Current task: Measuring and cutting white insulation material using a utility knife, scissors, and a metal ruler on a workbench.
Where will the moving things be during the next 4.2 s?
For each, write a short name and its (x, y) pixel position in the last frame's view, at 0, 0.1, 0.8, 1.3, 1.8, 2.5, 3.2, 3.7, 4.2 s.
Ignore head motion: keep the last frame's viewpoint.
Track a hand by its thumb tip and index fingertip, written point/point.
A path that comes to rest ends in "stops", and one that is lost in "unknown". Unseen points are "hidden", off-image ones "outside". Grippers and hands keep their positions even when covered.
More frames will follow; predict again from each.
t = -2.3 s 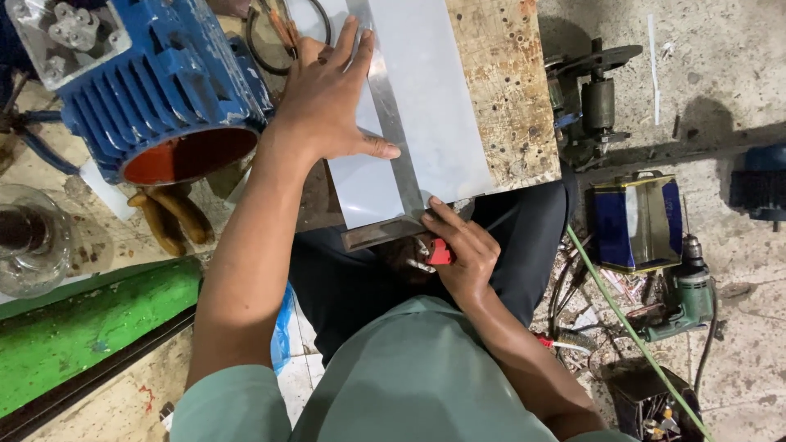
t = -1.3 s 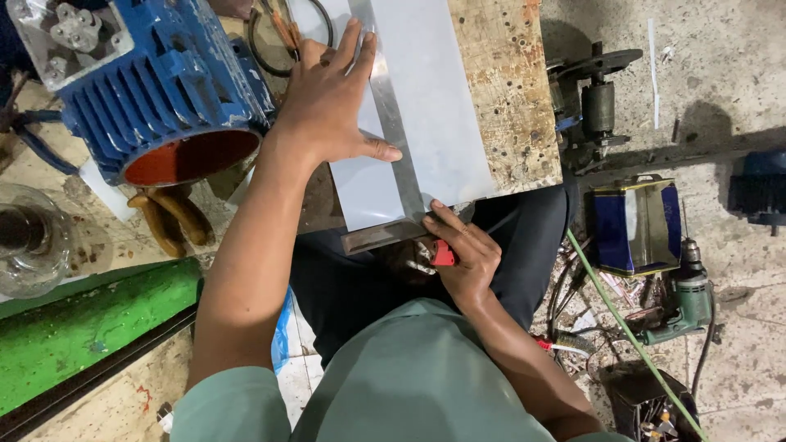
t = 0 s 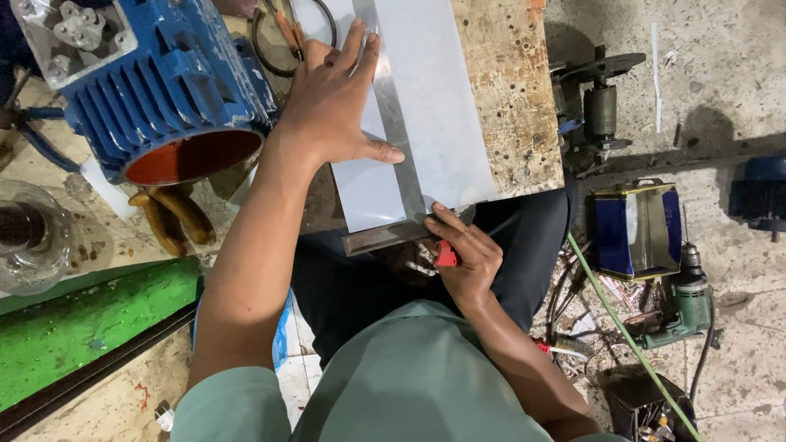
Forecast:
metal try square ruler: (397, 133) (396, 133) (396, 131) (396, 131) (395, 131) (395, 134) (397, 133) (398, 135) (402, 164)
red utility knife: (446, 255) (447, 255) (444, 253) (444, 250) (444, 252) (446, 254) (448, 11) (409, 49) (385, 29)
left hand: (397, 156)/(377, 41) (397, 156)/(377, 40) (396, 154)/(375, 35) (395, 152)/(376, 38) (395, 152)/(376, 36) (397, 165)/(376, 35) (401, 172)/(371, 28) (403, 174)/(371, 26) (398, 169)/(373, 25)
right hand: (422, 234)/(429, 222) (422, 233)/(430, 222) (432, 225)/(429, 220) (427, 224)/(429, 218) (425, 226)/(429, 217) (423, 238)/(428, 218) (478, 11)/outside (408, 61)/(403, 25) (411, 76)/(397, 12)

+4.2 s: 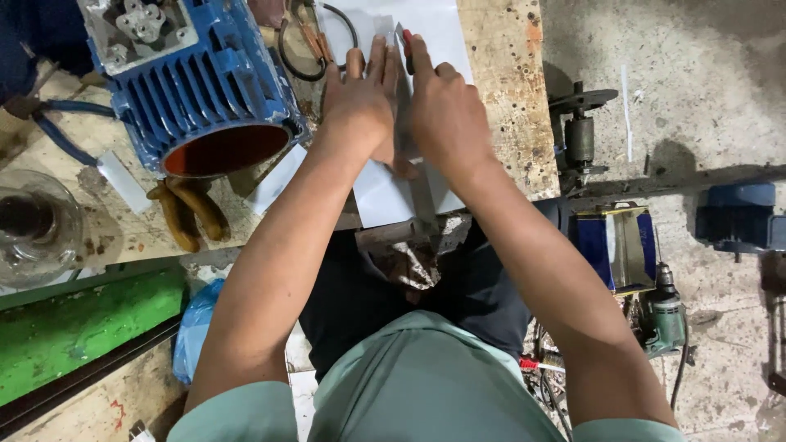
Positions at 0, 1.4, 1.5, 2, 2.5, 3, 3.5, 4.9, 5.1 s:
metal try square ruler: (415, 172) (408, 142) (411, 143) (413, 148) (410, 145) (408, 147) (404, 149) (413, 145) (413, 147)
red utility knife: (408, 49) (429, 151) (435, 175) (448, 228) (456, 239) (424, 71) (398, 31) (439, 186) (444, 208)
left hand: (412, 175)/(394, 46) (394, 149)/(397, 46) (406, 166)/(395, 45) (416, 172)/(398, 47) (414, 173)/(397, 46) (380, 148)/(394, 49) (388, 153)/(397, 50) (410, 171)/(396, 44) (414, 167)/(398, 46)
right hand: (428, 92)/(420, 35) (455, 209)/(438, 159) (460, 233)/(444, 186) (463, 283)/(457, 241) (472, 288)/(473, 244) (444, 114)/(439, 67) (415, 71)/(406, 26) (460, 245)/(447, 194) (456, 264)/(452, 218)

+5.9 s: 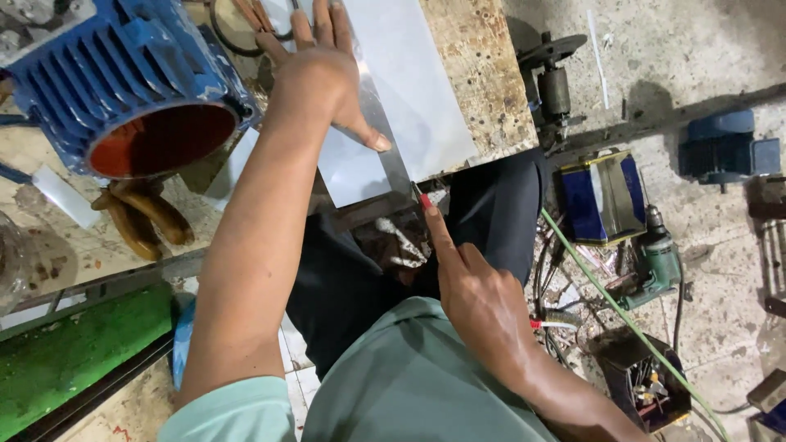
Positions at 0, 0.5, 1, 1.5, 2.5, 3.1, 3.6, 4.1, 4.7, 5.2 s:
metal try square ruler: (376, 118) (372, 120) (371, 114) (371, 121) (377, 118) (378, 125) (375, 108) (473, 153) (462, 20) (399, 104)
red utility knife: (425, 201) (455, 193) (356, 22) (340, 3) (421, 190) (459, 269) (392, 239) (568, 276) (524, 143) (426, 208)
white insulation sheet: (393, 80) (393, 80) (393, 80) (393, 80) (393, 80) (393, 80) (393, 80) (344, 29) (380, 97) (384, 117)
left hand: (383, 143)/(343, 10) (380, 143)/(339, 7) (353, 132)/(337, 12) (329, 101)/(340, 15) (390, 149)/(343, 7) (387, 155)/(338, 3) (389, 152)/(340, 8) (372, 104)/(364, 57) (390, 157)/(397, 158) (408, 194)/(405, 146)
right hand: (447, 260)/(435, 213) (474, 244)/(470, 190) (383, 58)/(369, 10) (370, 41)/outside (453, 246)/(428, 194) (472, 285)/(457, 235) (427, 214)/(386, 197) (552, 301)/(542, 243) (481, 116)/(490, 94) (437, 200)/(416, 182)

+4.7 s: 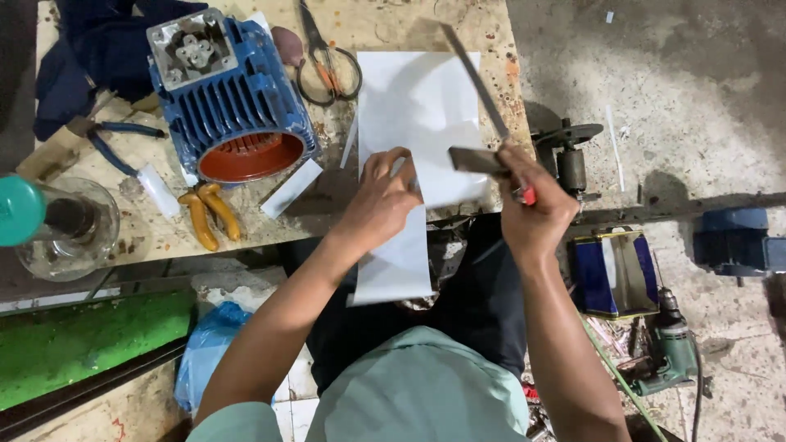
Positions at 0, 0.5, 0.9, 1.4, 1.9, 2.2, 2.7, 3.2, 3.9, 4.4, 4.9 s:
metal try square ruler: (485, 98) (430, 152) (454, 143) (427, 139) (408, 182) (410, 163) stops
red utility knife: (527, 194) (441, 237) (480, 219) (443, 248) (411, 274) (418, 260) (406, 263) (403, 272) (415, 262) stops
white insulation sheet: (415, 147) (416, 163) (426, 187) (432, 193) (432, 191) (436, 189) (431, 191) (436, 184) stops
left hand: (417, 196)/(422, 197) (428, 228)/(430, 188) (420, 236)/(439, 198) (391, 190)/(404, 158) (396, 150)/(393, 118) (417, 179)/(393, 115) (413, 178)/(401, 111) (412, 178)/(403, 107) (413, 178)/(403, 105) stops
right hand: (495, 169)/(501, 153) (451, 233)/(436, 214) (471, 218)/(462, 192) (452, 229)/(444, 224) (427, 253)/(411, 243) (435, 245)/(419, 228) (430, 240)/(410, 229) (427, 250)/(408, 232) (435, 235)/(413, 221) stops

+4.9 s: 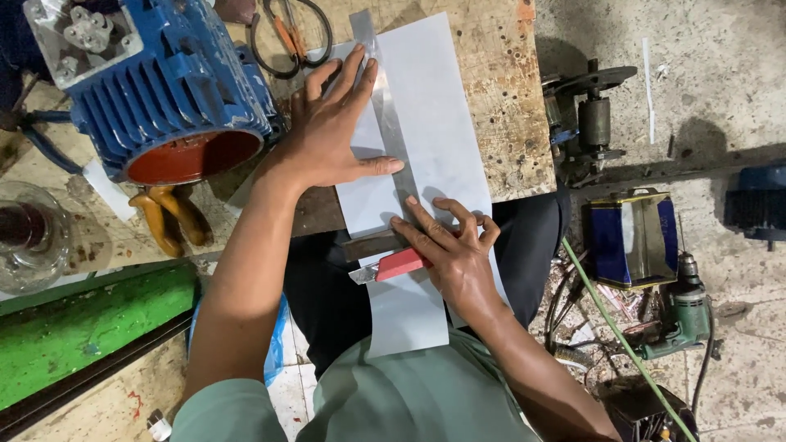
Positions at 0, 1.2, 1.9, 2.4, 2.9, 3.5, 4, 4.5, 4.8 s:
red utility knife: (397, 264) (398, 261) (399, 260) (398, 260) (689, 127) (649, 99) (462, 153) (385, 65) (381, 58)
right hand: (428, 233)/(394, 219) (434, 237)/(402, 221) (432, 234)/(403, 221) (441, 240)/(402, 222) (691, 132)/(715, 99) (627, 126)/(596, 103) (463, 179)/(450, 132) (389, 94)/(394, 48) (390, 94)/(392, 40)

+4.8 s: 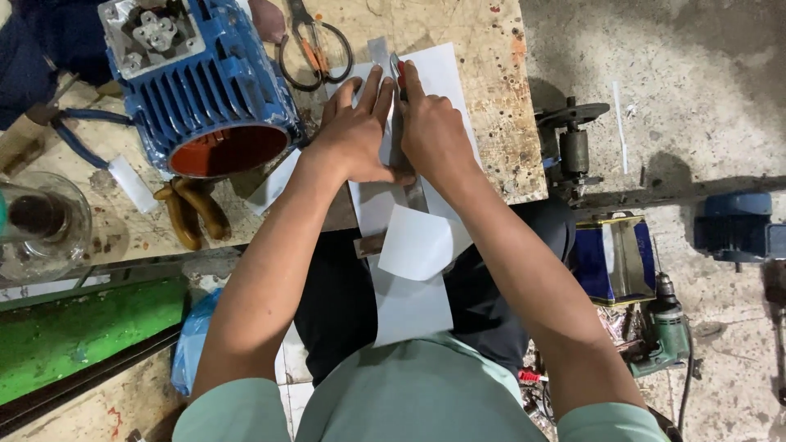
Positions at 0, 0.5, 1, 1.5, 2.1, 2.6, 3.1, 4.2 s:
red utility knife: (400, 76) (397, 83) (419, 166) (408, 80) (394, 72) (412, 139) (426, 185) (421, 171)
left hand: (410, 181)/(388, 80) (413, 177)/(391, 79) (408, 171)/(390, 81) (411, 177)/(388, 78) (413, 180)/(391, 79) (397, 167)/(387, 77) (409, 177)/(390, 79) (410, 175)/(390, 81)
right hand: (407, 107)/(411, 62) (412, 137)/(409, 73) (436, 213)/(429, 162) (421, 110)/(417, 71) (415, 119)/(402, 68) (434, 195)/(419, 135) (457, 245)/(436, 188) (433, 218)/(429, 169)

